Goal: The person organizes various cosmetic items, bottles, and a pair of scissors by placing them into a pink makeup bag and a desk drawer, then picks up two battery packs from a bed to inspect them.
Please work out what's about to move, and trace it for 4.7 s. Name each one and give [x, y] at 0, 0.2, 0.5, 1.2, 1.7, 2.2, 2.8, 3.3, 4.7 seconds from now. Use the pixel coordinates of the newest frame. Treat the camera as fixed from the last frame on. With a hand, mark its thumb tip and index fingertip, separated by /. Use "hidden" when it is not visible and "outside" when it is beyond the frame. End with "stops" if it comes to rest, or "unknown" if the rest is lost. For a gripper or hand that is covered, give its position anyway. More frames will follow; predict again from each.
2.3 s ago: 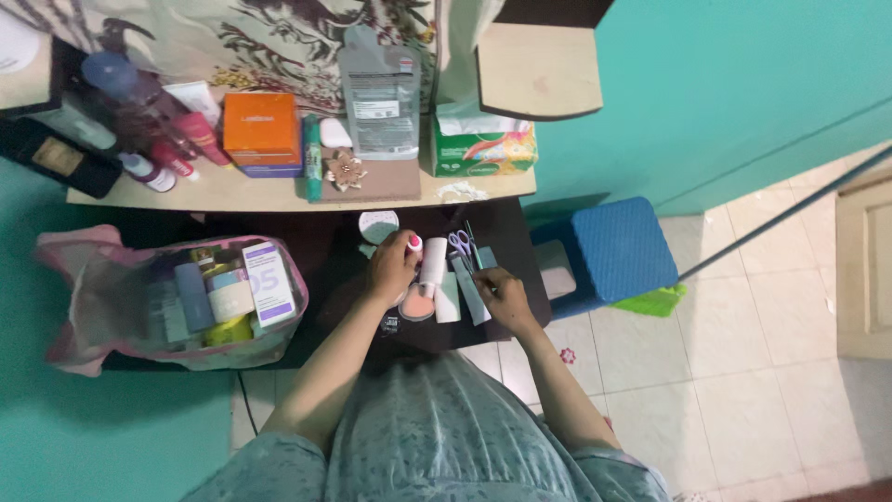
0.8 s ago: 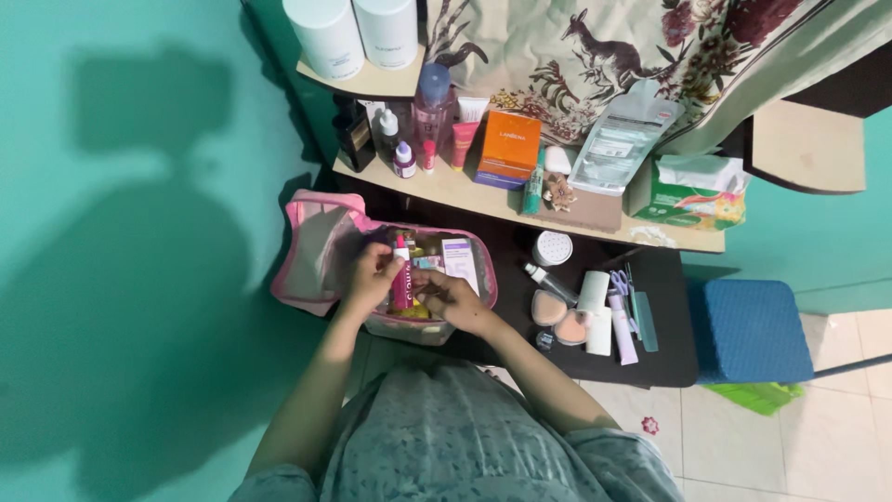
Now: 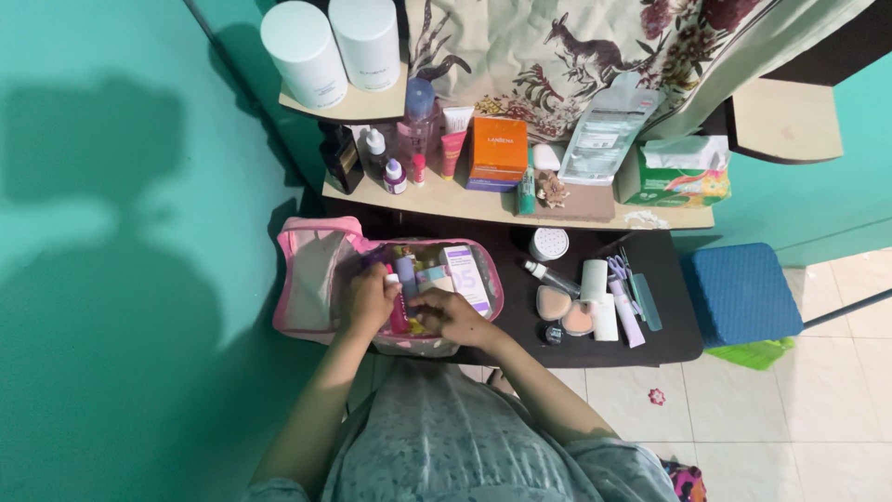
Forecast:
magenta bottle with white collar: [394, 304] [395, 306] [395, 314] [409, 318] stops
white bottle with pale pink cap: [594, 280] [594, 280] [594, 280] [594, 280] [602, 292] [605, 298] [505, 293] [429, 274] [462, 260]
white bottle with pale pink cap: [605, 318] [605, 318] [605, 318] [605, 318] [617, 336] [618, 319] [548, 302] [466, 298] [427, 330]
left hand: [399, 284]/[386, 278] [401, 287]/[389, 278] [404, 281]/[396, 267] [568, 327]/[572, 314] [607, 316]/[613, 316] [614, 301]/[609, 284] [511, 283]/[509, 270] [430, 264]/[429, 250] [470, 256]/[467, 240]
right hand: [422, 318]/[411, 304] [428, 319]/[420, 307] [452, 306]/[442, 296] [609, 326]/[607, 316] [611, 351]/[629, 325] [613, 340]/[621, 318] [545, 304]/[536, 288] [465, 304]/[465, 285] [469, 243]/[469, 228]

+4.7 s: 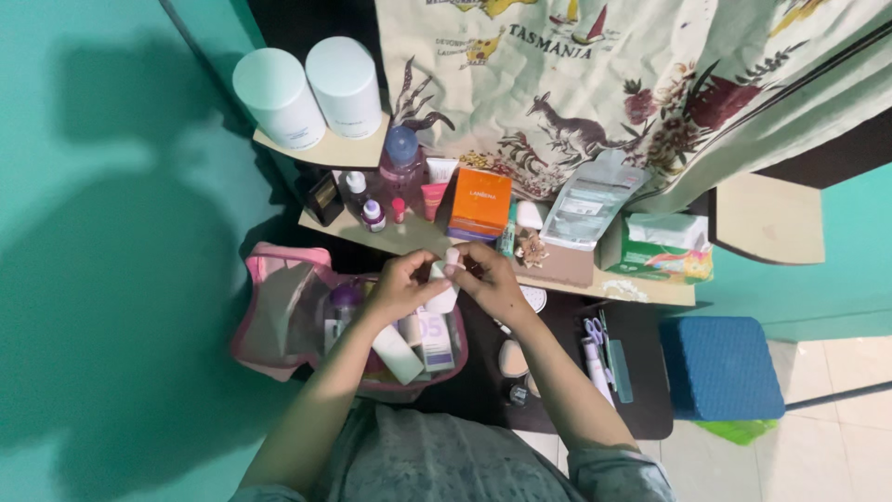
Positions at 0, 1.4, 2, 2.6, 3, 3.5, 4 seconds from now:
white bottle with pale pink cap: [442, 287] [487, 204] [418, 197] [362, 197] [359, 198] [375, 204] [379, 235]
pink squeeze tube: [433, 198] [418, 234] [391, 272] stops
white squeeze tube: [442, 170] [431, 221] [404, 256] stops
left hand: [448, 284]/[447, 268] [413, 230]/[422, 202] [380, 269]/[390, 242] [378, 255]/[381, 239] [383, 253]/[386, 234] [390, 248]/[391, 232] [390, 249]/[389, 231]
right hand: [449, 271]/[450, 257] [510, 194]/[515, 179] [440, 190]/[447, 173] [393, 195]/[401, 178] [394, 191]/[406, 184] [404, 205]/[413, 194] [445, 244]/[442, 235]

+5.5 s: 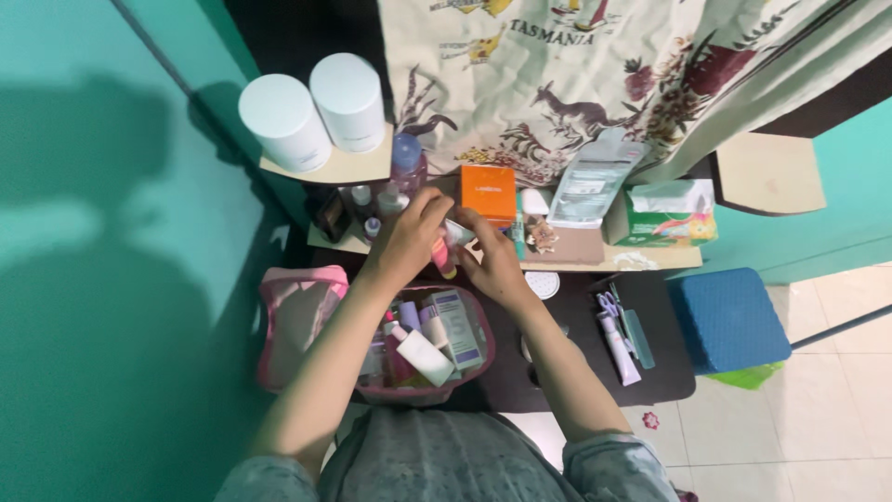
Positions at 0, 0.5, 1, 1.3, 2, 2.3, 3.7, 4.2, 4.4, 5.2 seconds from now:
white bottle with pale pink cap: [424, 357] [424, 357] [424, 357] [424, 357] [434, 352] [436, 348] [428, 327] [577, 300] stops
pink squeeze tube: [440, 254] [447, 215] [452, 179] [456, 159] stops
white squeeze tube: [457, 236] [464, 248] [460, 236] [455, 225] [445, 196] [464, 167] stops
white jar with dotted lid: [541, 284] [541, 284] [541, 284] [541, 284] [541, 284] [541, 284] [541, 284] [541, 284] [753, 261] [829, 257]
left hand: [440, 232]/[449, 203] [451, 202]/[470, 194] [463, 187]/[488, 174] [451, 210]/[461, 194] [423, 313]/[417, 301] [429, 328]/[417, 299] [401, 312]/[404, 294] [561, 334]/[561, 313] [575, 320]/[578, 279] [610, 305]/[592, 272]
right hand: [456, 249]/[461, 210] [476, 253]/[473, 228] [476, 236]/[474, 217] [466, 226]/[462, 203] [460, 186]/[457, 169] [469, 213]/[477, 189] [463, 298]/[458, 288] [574, 322]/[572, 313] [604, 328]/[604, 305] [589, 320]/[590, 270]

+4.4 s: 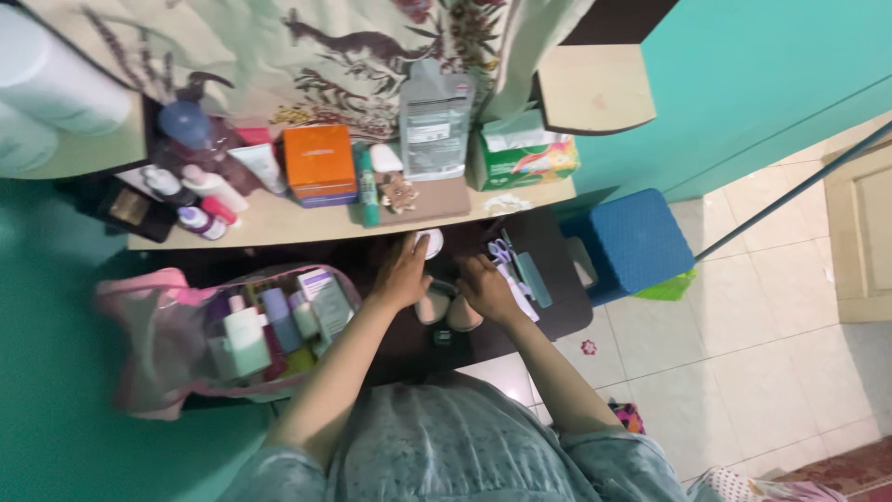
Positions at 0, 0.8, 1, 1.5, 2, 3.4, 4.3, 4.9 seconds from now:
white jar with dotted lid: [429, 243] [417, 253] [389, 249] [307, 277] [274, 260] [273, 266] [279, 276] [283, 271]
left hand: [430, 280]/[426, 236] [439, 267]/[414, 234] [409, 259]/[387, 232] [293, 285]/[295, 254] [217, 274]/[202, 259] [232, 289]/[217, 281] [288, 325]/[277, 319] [288, 340]/[267, 306]
right hand: [460, 283]/[458, 259] [430, 283]/[424, 227] [403, 277]/[392, 223] [306, 298]/[296, 245] [255, 280]/[261, 243] [264, 292]/[255, 254] [265, 309]/[237, 271] [277, 300]/[242, 272]

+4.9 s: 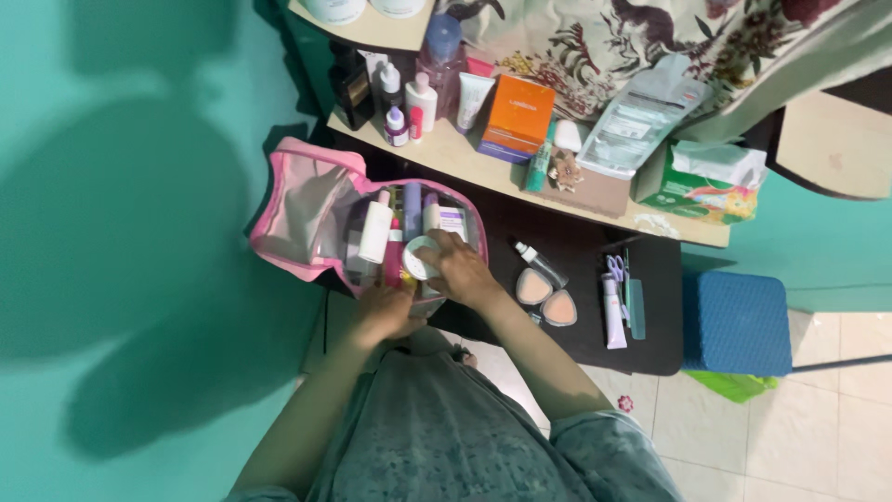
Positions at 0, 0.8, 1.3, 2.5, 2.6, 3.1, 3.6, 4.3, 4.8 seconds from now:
white jar with dotted lid: [422, 258] [403, 260] stops
peach puff in clear case: [534, 286] [536, 291] [533, 289] [374, 237] [367, 234] [363, 230] [403, 234] [448, 258] [432, 211]
small black jar: [533, 332] [533, 332] [540, 322] [432, 266] [414, 262] [397, 247] [380, 234] stops
left hand: [418, 322]/[408, 286] [538, 320]/[556, 293] [534, 300]/[549, 282] [349, 242]/[378, 236] [340, 236]/[368, 233] [323, 223]/[352, 229] [361, 253]/[360, 256] [420, 298]/[425, 271] [464, 303]/[457, 283]
right hand: [431, 286]/[413, 252] [556, 311]/[563, 289] [565, 334]/[568, 309] [436, 285]/[438, 261] [416, 278]/[418, 255] [384, 233]/[377, 216] [401, 242]/[411, 216] [439, 281]/[450, 264] [519, 305]/[518, 296]

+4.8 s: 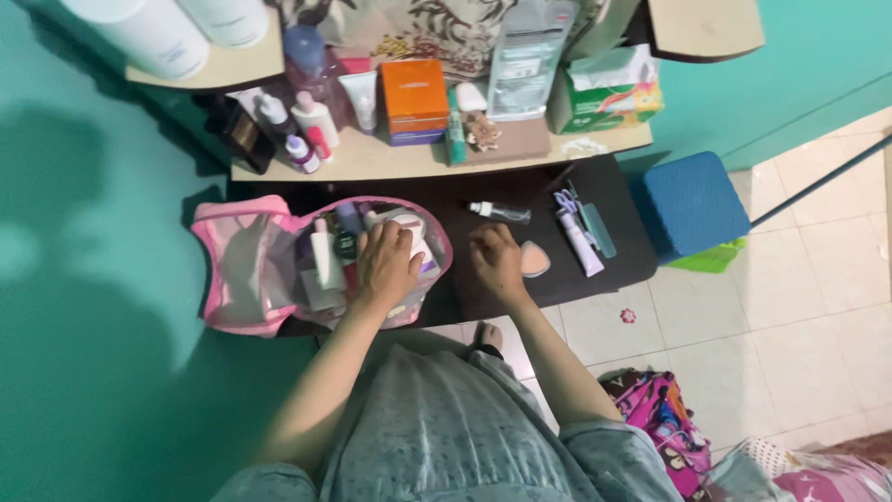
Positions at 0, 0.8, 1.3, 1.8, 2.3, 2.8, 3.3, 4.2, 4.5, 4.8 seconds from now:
peach puff in clear case: [532, 259] [517, 244] [487, 199] [449, 184] [384, 188] [366, 208] [369, 216] [354, 206] stops
small clear spray bottle: [499, 212] [499, 212] [499, 212] [499, 212] [499, 212] [499, 212] [499, 212] [448, 203] [453, 215] [457, 192]
left hand: [422, 257]/[410, 240] [504, 261]/[511, 225] [481, 210]/[483, 213] [443, 194]/[448, 190] [390, 227]/[379, 225] [360, 254]/[367, 256] [366, 258]/[369, 258] [395, 243]/[386, 237] [433, 228]/[426, 217] [452, 220]/[439, 198]
right hand: [475, 246]/[472, 237] [525, 259]/[520, 229] [512, 207]/[503, 186] [473, 183]/[464, 174] [412, 182]/[401, 172] [392, 206]/[378, 193] [386, 231]/[376, 200] [457, 222]/[439, 202] [460, 223]/[452, 215] [454, 203]/[455, 181]

